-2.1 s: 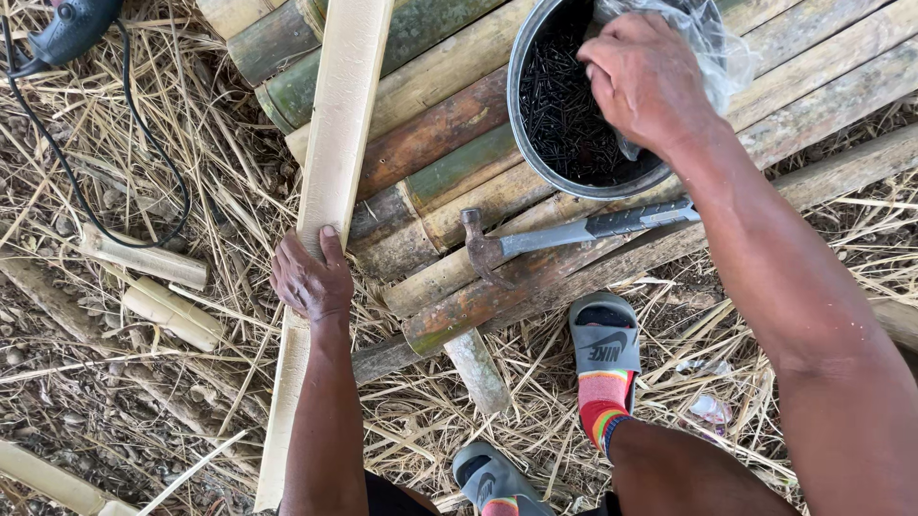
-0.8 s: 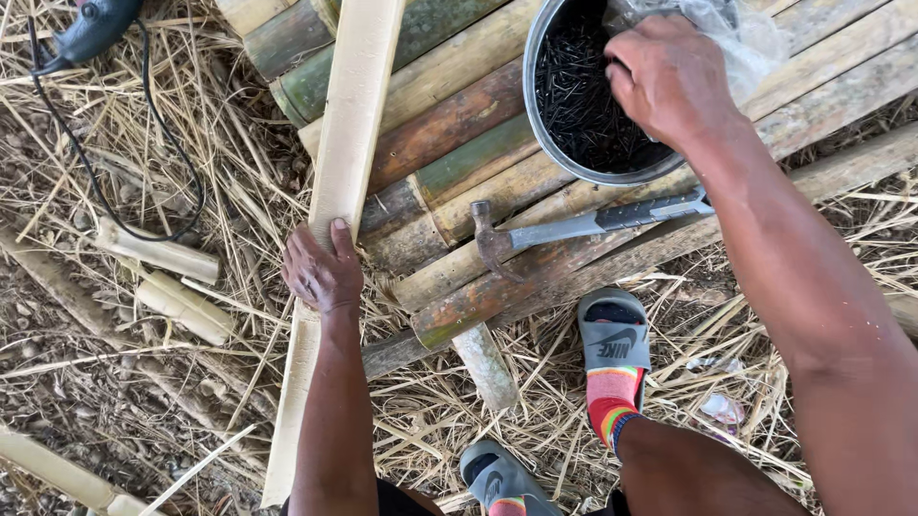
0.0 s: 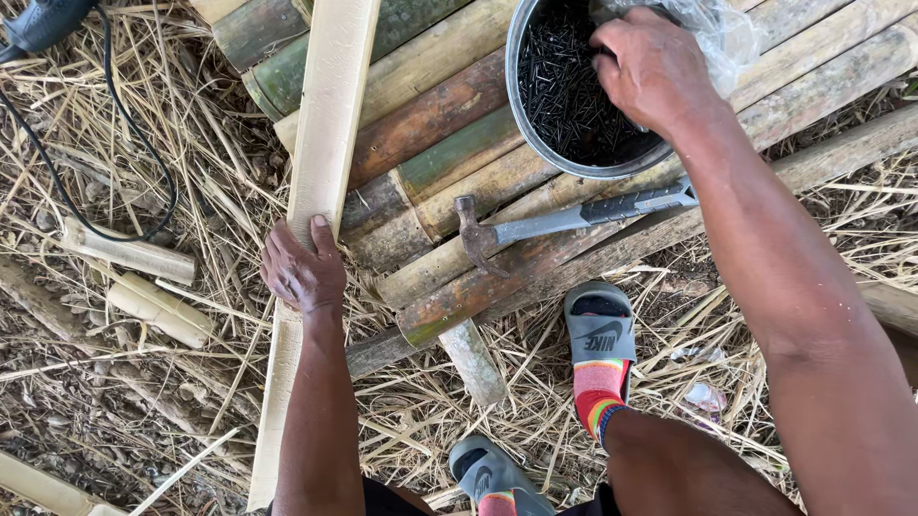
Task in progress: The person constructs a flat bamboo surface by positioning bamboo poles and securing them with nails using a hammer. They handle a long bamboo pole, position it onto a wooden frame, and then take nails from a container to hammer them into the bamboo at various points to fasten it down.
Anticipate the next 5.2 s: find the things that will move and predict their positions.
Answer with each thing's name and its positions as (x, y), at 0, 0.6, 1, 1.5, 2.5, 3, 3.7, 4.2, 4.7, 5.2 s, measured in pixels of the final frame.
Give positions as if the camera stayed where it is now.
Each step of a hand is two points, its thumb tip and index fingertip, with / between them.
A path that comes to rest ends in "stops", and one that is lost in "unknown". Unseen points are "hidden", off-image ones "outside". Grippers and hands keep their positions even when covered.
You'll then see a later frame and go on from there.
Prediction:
clear plastic bag of nails with yellow lettering: (699, 32) (692, 41) (694, 42) (667, 59) (613, 95) (605, 96) (610, 77) (606, 75) (606, 69) (608, 68)
left hand: (315, 219)/(283, 222) (319, 219)/(283, 223) (316, 219)/(282, 221) (319, 218)/(284, 220) (610, 155)/(588, 155) (577, 126)/(603, 121) (592, 130)/(573, 115) (584, 121)/(571, 111) (582, 95)/(575, 93) (585, 74)/(564, 85)
right hand: (595, 69)/(597, 46) (595, 63)/(595, 61) (589, 62)/(587, 64) unknown

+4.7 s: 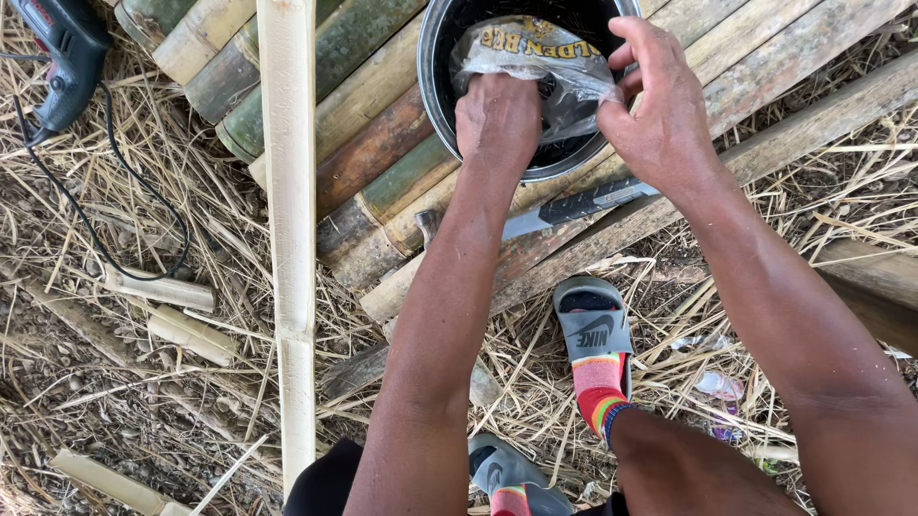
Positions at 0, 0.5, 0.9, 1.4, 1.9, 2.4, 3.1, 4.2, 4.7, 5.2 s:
left hand: (523, 98)/(518, 96) (521, 78)/(508, 89) (522, 102)/(536, 78) (533, 85)/(513, 105) (531, 72)/(533, 77) (518, 88)/(501, 87) (520, 95)/(502, 98) (519, 106)/(517, 91) (515, 104)/(506, 112) (529, 82)/(513, 85)
right hand: (609, 100)/(618, 22) (611, 99)/(621, 21) (610, 103)/(615, 27) (632, 83)/(631, 25) (631, 78)/(631, 39) (623, 86)/(616, 20) (622, 80)/(620, 45) (618, 91)/(609, 26) (632, 91)/(620, 27) (623, 93)/(615, 38)

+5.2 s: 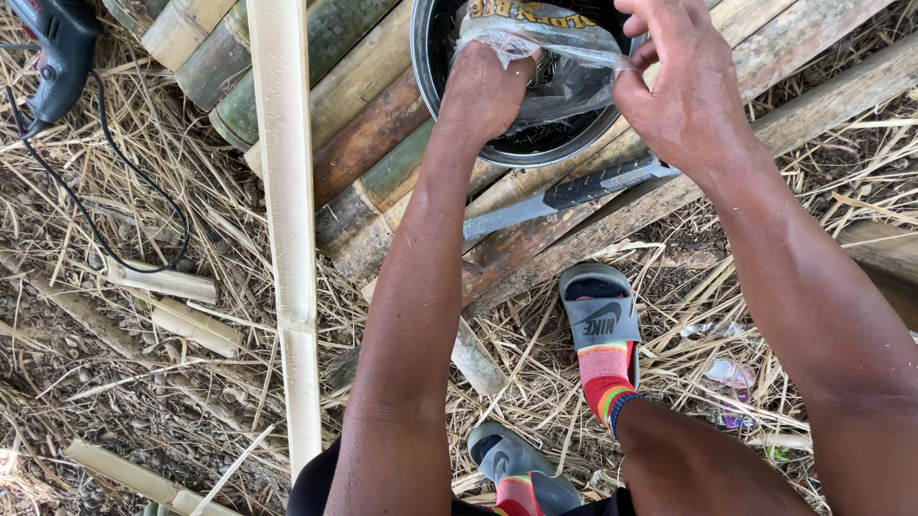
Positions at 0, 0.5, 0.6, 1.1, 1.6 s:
clear plastic bag of nails with yellow lettering: (542, 54) (541, 50) (540, 52) (545, 54) (536, 74)
left hand: (530, 58)/(514, 63) (525, 76)/(540, 55) (526, 78)/(532, 67) (525, 64)/(512, 65) (505, 78)/(508, 61)
right hand: (630, 67)/(621, 6) (631, 70)/(626, 12) (631, 72)/(624, 18) (632, 71)/(623, 9) (598, 80)/(606, 48)

